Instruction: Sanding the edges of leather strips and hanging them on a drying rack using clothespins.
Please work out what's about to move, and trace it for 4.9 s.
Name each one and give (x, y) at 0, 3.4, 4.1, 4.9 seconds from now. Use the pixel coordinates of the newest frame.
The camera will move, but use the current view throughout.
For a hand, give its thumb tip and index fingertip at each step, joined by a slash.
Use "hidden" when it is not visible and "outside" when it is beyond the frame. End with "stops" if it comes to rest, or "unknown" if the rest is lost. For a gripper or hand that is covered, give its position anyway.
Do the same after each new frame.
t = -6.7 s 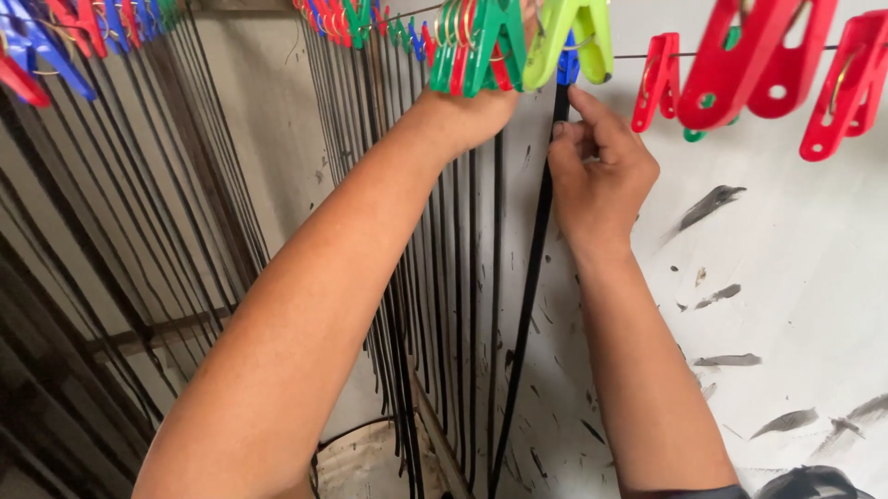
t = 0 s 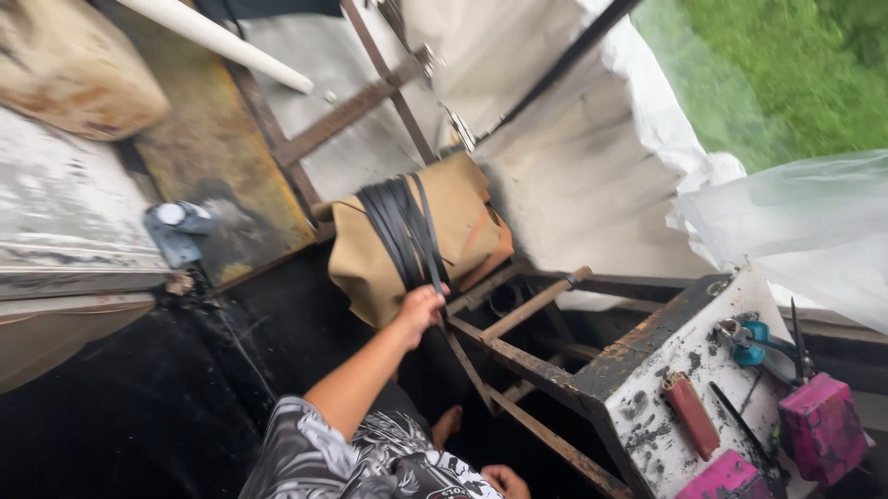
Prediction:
black leather strip: (436, 277) (471, 471) outside outside
reddish-brown sanding block: (691, 414) (691, 414) (691, 414) outside
left hand: (443, 299)/(444, 290) (451, 404)/(455, 394) outside/(564, 493) outside/(563, 493)
right hand: (482, 463)/(481, 458) outside outside outside

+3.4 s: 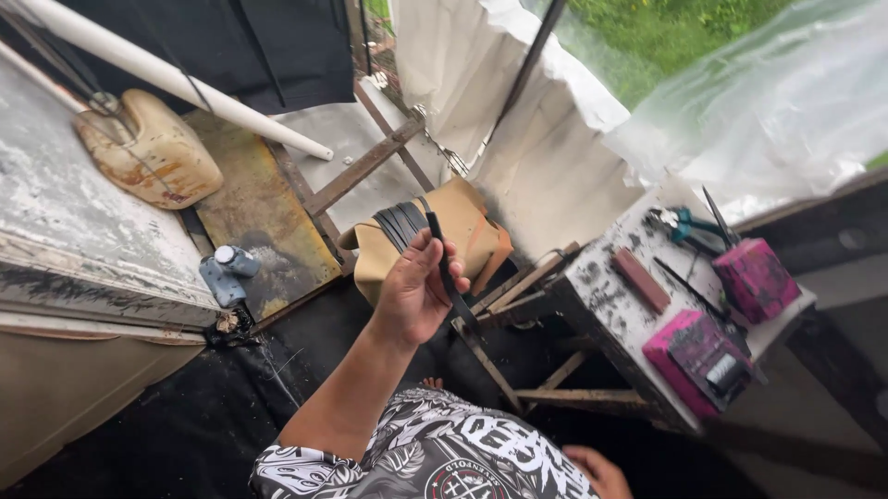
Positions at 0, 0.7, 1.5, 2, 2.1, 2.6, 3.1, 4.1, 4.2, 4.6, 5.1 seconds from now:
black leather strip: (455, 294) (515, 305) (517, 306) (554, 313) (553, 309) (558, 287) (559, 288) (595, 291) (596, 291) (557, 293) (581, 266)
reddish-brown sanding block: (640, 280) (640, 280) (632, 285) (580, 282) (579, 283) (592, 298) (592, 291) (636, 303) (637, 300) (639, 288) (602, 308)
left hand: (434, 243)/(436, 237) (516, 312)/(522, 299) (508, 300)/(516, 286) (548, 309)/(551, 263) (546, 301)/(548, 255) (554, 306)/(559, 260) (555, 293)/(561, 248) (556, 318)/(545, 312) (558, 322)/(560, 318) (546, 311)/(560, 265) (559, 317)/(571, 272)
right hand: (569, 456)/(561, 442) (663, 360)/(661, 355) (645, 309)/(641, 266) (571, 328)/(594, 280) (563, 332)/(588, 289) (572, 346)/(604, 310) (559, 340)/(594, 304) (613, 332)/(615, 289) (615, 330)/(615, 287) (619, 313)/(641, 266) (581, 335)/(617, 295)

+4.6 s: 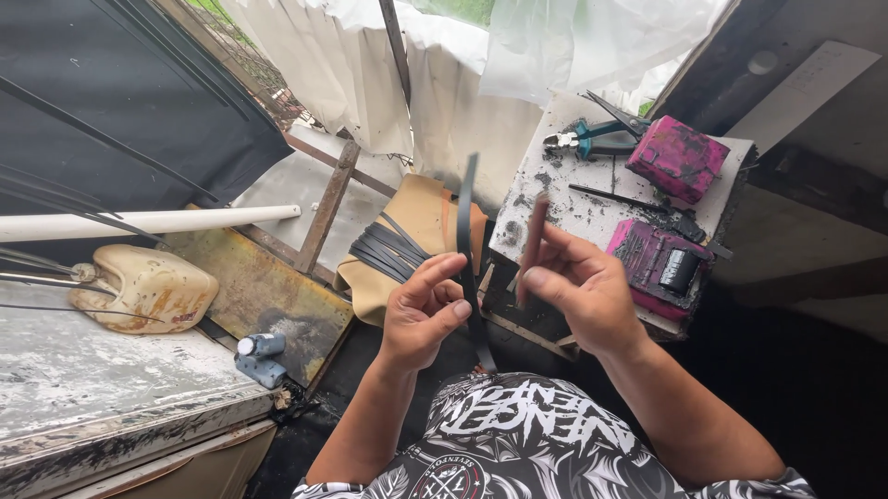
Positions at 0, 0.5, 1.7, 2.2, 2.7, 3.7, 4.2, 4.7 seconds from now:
black leather strip: (469, 284) (479, 248) (496, 271) (533, 271) (555, 238) (507, 280) (507, 283) (521, 280)
reddish-brown sanding block: (530, 249) (497, 290) (505, 339) (573, 264) (639, 138) (546, 296) (534, 304) (529, 300)
left hand: (468, 305)/(459, 258) (481, 306)/(473, 258) (480, 254)/(479, 211) (492, 332)/(488, 328) (501, 322)/(516, 302) (491, 317)/(499, 279) (488, 323)/(493, 284) (510, 331)/(509, 287)
right hand: (523, 281)/(531, 223) (495, 320)/(508, 268) (496, 368)/(498, 322) (558, 299)/(560, 243) (615, 174)/(634, 118) (541, 323)/(557, 262) (548, 316)/(551, 256) (517, 326)/(537, 269)

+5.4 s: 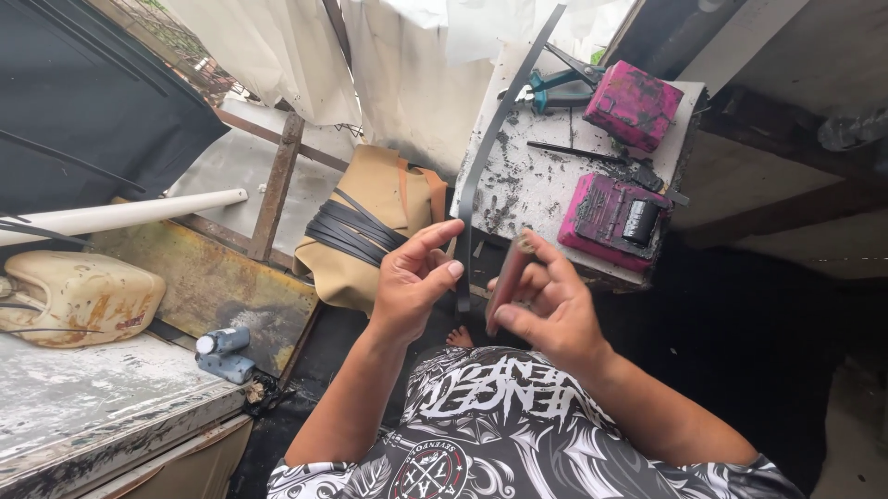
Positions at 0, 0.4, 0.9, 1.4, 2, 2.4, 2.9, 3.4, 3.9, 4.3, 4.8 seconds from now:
black leather strip: (465, 236) (489, 245) (511, 249) (525, 222) (454, 245) (449, 248) (459, 266) (471, 265) (469, 269) (472, 267) (474, 263)
reddish-brown sanding block: (508, 283) (513, 258) (592, 187) (652, 21) (607, 144) (512, 249) (502, 264) (474, 280) (475, 284) (479, 281) (482, 276)
left hand: (463, 268)/(456, 224) (478, 284)/(462, 263) (471, 352)/(483, 333) (484, 350)/(490, 317) (443, 284)/(445, 234) (434, 283)/(439, 237) (444, 312)/(448, 263) (454, 320)/(460, 272) (457, 320)/(462, 272) (459, 320)/(464, 269) (467, 317)/(467, 264)
right hand: (497, 319)/(508, 247) (506, 290)/(511, 237) (562, 220)/(594, 160) (617, 59)/(645, 7) (581, 173)/(599, 126) (519, 269)/(542, 189) (509, 279)/(520, 214) (470, 325)/(486, 240) (466, 347)/(474, 259) (484, 335)/(484, 256) (480, 336)/(487, 247)

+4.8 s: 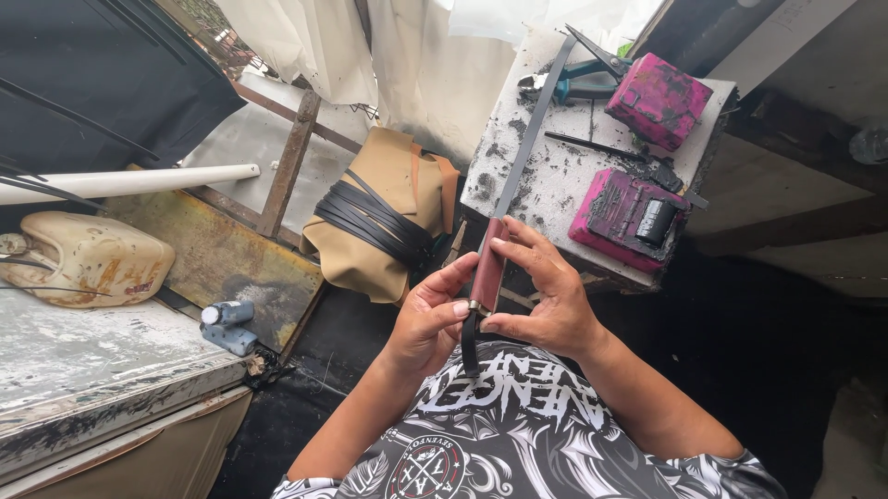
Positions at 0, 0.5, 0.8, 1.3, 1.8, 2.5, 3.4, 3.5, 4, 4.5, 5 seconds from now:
black leather strip: (481, 254) (479, 246) (478, 247) (485, 246) (500, 250) (477, 240) (470, 247) (476, 253) (466, 239) (463, 230) (477, 246)
reddish-brown sanding block: (488, 266) (506, 255) (481, 288) (483, 303) (505, 272) (465, 353) (483, 254) (491, 236) (514, 170) (473, 245) (488, 241)
left hand: (470, 307)/(474, 254) (458, 308)/(467, 246) (460, 310)/(467, 249) (465, 315)/(473, 253) (469, 318)/(477, 261) (462, 295)/(467, 238) (460, 278)/(461, 265) (462, 285)/(459, 274) (448, 307)/(453, 261) (448, 288)/(451, 234) (460, 307)/(464, 253)
right hand: (482, 327)/(495, 238) (492, 312)/(523, 233) (474, 344)/(498, 266) (474, 357)/(498, 278) (482, 343)/(507, 269) (470, 396)/(475, 327) (502, 315)/(493, 224) (507, 297)/(501, 207) (527, 225)/(530, 151) (461, 309)/(482, 227) (473, 311)/(492, 235)

